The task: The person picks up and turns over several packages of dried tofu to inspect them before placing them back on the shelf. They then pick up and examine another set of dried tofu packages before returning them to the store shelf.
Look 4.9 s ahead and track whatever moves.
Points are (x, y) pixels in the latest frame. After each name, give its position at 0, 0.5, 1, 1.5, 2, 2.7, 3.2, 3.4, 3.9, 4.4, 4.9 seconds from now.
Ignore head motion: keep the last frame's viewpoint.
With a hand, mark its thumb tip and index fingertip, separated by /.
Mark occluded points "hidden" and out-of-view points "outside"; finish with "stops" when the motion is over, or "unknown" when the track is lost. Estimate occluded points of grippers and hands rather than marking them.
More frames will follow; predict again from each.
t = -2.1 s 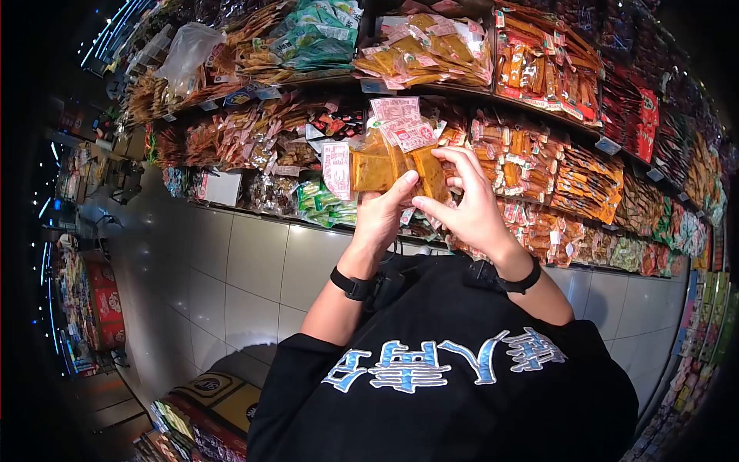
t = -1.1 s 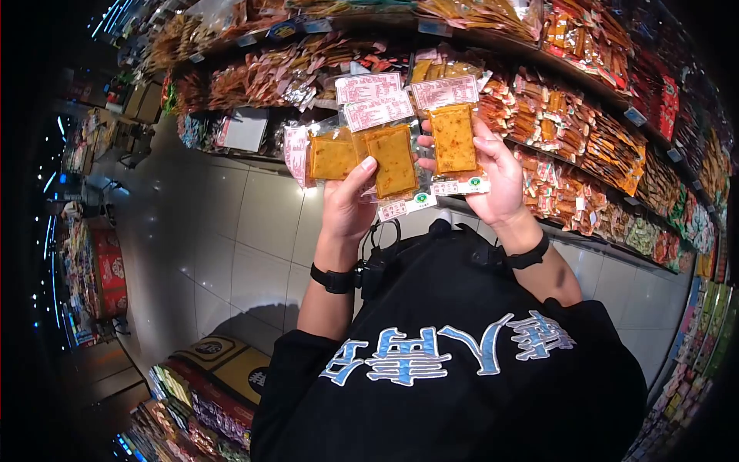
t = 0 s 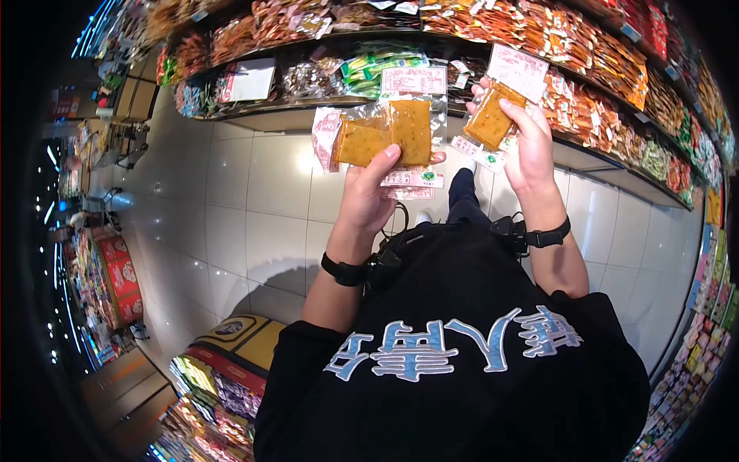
bunch of dried tofu packets with pink labels: (406, 133) (518, 51) (546, 8) outside outside outside outside outside outside outside outside
left hand: (396, 146)/(410, 125) (508, 56)/(501, 46) (537, 10)/(530, 5) outside outside outside outside outside outside outside outside
right hand: (506, 101)/(489, 81) (556, 49)/(550, 41) (567, 5)/outside outside outside outside outside outside outside outside outside

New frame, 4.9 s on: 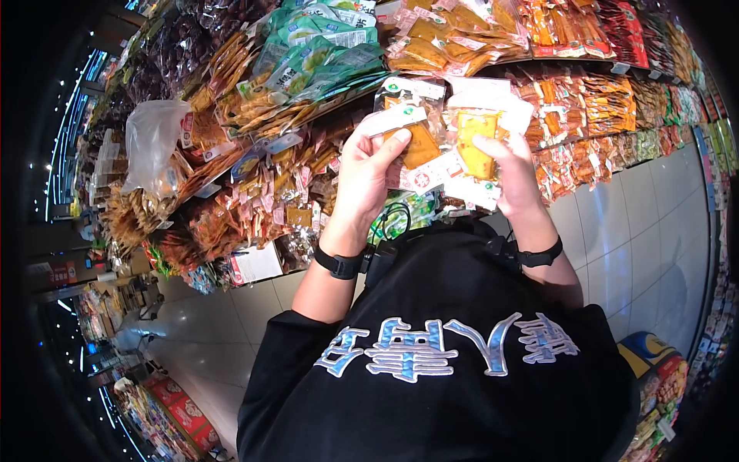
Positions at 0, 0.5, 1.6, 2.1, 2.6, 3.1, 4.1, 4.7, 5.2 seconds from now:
bunch of dried tofu packets with pink labels: (462, 141) (434, 163) (437, 160) (438, 141) (443, 156) (449, 158) (469, 157) (506, 160) (603, 159)
left hand: (407, 137)/(402, 115) (384, 133)/(389, 129) (403, 169)/(409, 147) (406, 152)/(394, 127) (402, 155)/(411, 142) (397, 167)/(397, 131) (402, 172)/(415, 137) (445, 171)/(453, 137) (553, 161)/(550, 136)
right hand: (479, 140)/(470, 115) (449, 179)/(443, 152) (475, 172)/(463, 139) (480, 135)/(480, 122) (463, 143)/(457, 118) (466, 139)/(455, 123) (486, 135)/(469, 125) (518, 142)/(501, 133) (608, 143)/(602, 128)

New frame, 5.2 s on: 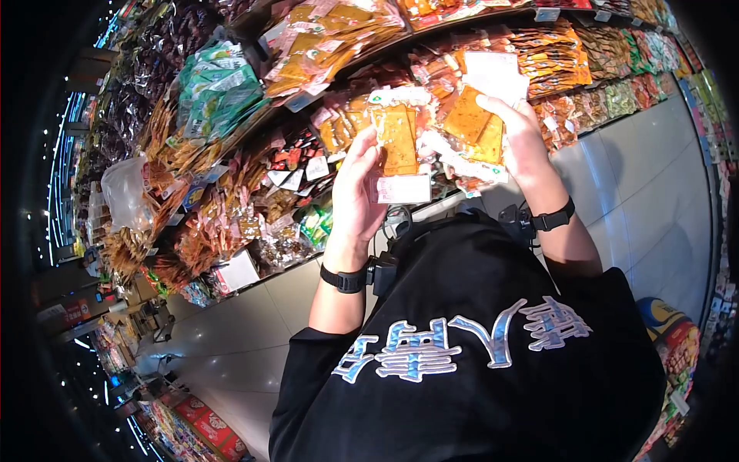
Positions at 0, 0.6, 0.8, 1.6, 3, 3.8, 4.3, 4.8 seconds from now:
bunch of dried tofu packets with pink labels: (471, 122) (557, 123) (567, 119) (473, 156) (317, 128) (325, 115) stops
bunch of dried tofu packets with pink labels: hidden hidden hidden hidden hidden hidden (308, 36) (319, 25)
left hand: (373, 148)/(383, 120) (478, 171)/(474, 132) (447, 166)/(450, 140) (445, 142)/(444, 132) (296, 146)/(323, 147) (312, 133)/(322, 132) (298, 164)/(307, 161) (287, 185)/(298, 180)
right hand: (485, 101)/(480, 85) (569, 105)/(564, 86) (576, 103)/(572, 84) (473, 132)/(461, 114) (336, 104)/(341, 102) (348, 104)/(351, 106) (330, 93)/(318, 65) (330, 54)/(316, 32)

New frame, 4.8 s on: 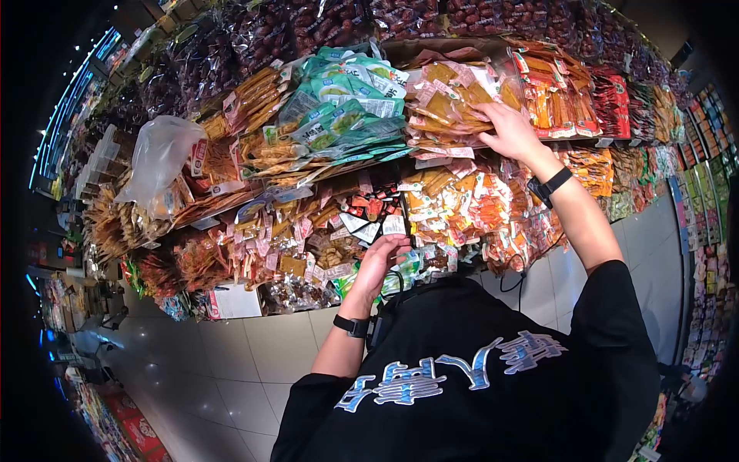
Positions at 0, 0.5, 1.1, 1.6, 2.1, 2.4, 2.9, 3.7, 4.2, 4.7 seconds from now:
bunch of dried tofu packets with pink labels: (491, 106) (511, 80) (453, 200) (480, 216) (550, 214) (561, 219) (560, 229) (578, 224) (577, 226) (577, 216)
left hand: (395, 240)/(405, 238) (396, 248)/(406, 246) (404, 219)/(443, 212) (471, 239)/(471, 214) (536, 229)/(532, 209) (553, 234)/(546, 212) (558, 243)/(538, 219) (552, 221)/(552, 206) (559, 233)/(554, 218) (551, 239)/(546, 225)
right hand: (483, 135)/(479, 108) (500, 84)/(503, 76) (458, 191)/(439, 176) (478, 222)/(471, 200) (555, 205)/(545, 185) (592, 193)/(584, 167) (560, 225)/(559, 186) (578, 213)/(571, 191) (596, 191)/(584, 178) (598, 186)/(586, 176)

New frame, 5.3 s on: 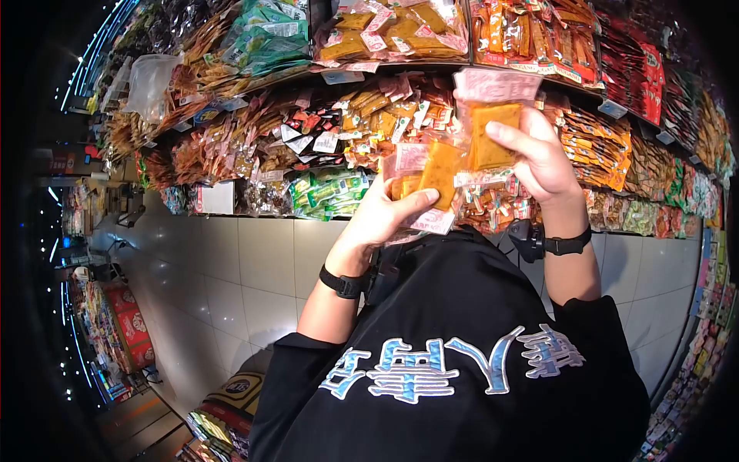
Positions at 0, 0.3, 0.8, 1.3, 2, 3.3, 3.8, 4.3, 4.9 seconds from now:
bunch of dried tofu packets with pink labels: (460, 159) (449, 162) (424, 164) (411, 168) (422, 169) (442, 169) (445, 153) (435, 158) (358, 176)
left hand: (434, 195)/(432, 168) (417, 183)/(424, 168) (411, 164)/(403, 143) (400, 171)/(397, 148) (397, 189)/(402, 161) (391, 177)/(405, 154) (349, 159)/(402, 156) (418, 208)/(428, 173) (336, 267)/(348, 207)
right hand: (489, 125)/(473, 100) (468, 143)/(456, 123) (445, 158)/(435, 140) (443, 169)/(431, 149) (464, 146)/(454, 123) (480, 143)/(467, 124) (487, 128)/(473, 112) (443, 141)/(431, 122) (378, 142)/(369, 124)

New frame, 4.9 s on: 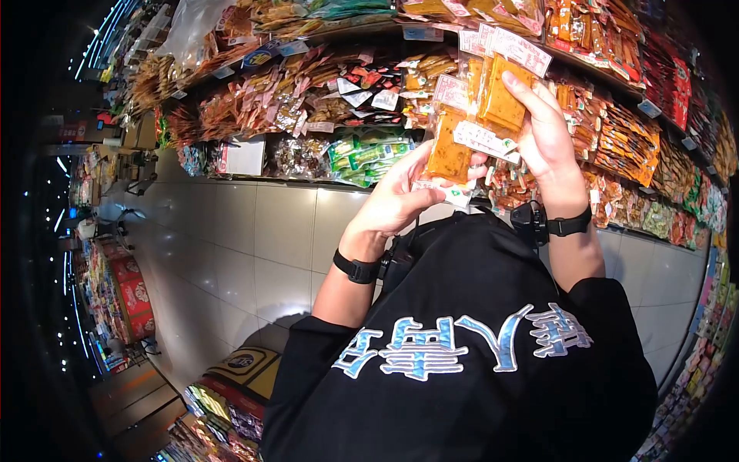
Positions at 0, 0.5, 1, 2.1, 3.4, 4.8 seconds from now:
bunch of dried tofu packets with pink labels: (485, 106) (335, 179) (319, 173) (304, 135) hidden hidden
left hand: (448, 198)/(461, 140) (312, 251)/(322, 201) (313, 223)/(321, 178) (294, 143)/(305, 146) (260, 112)/(269, 112) (330, 134)/(337, 131)
right hand: (510, 79)/(496, 64) (353, 152)/(345, 137) (309, 162)/(314, 149) (305, 130)/(307, 128) (389, 120)/(387, 122) (495, 24)/(501, 12)

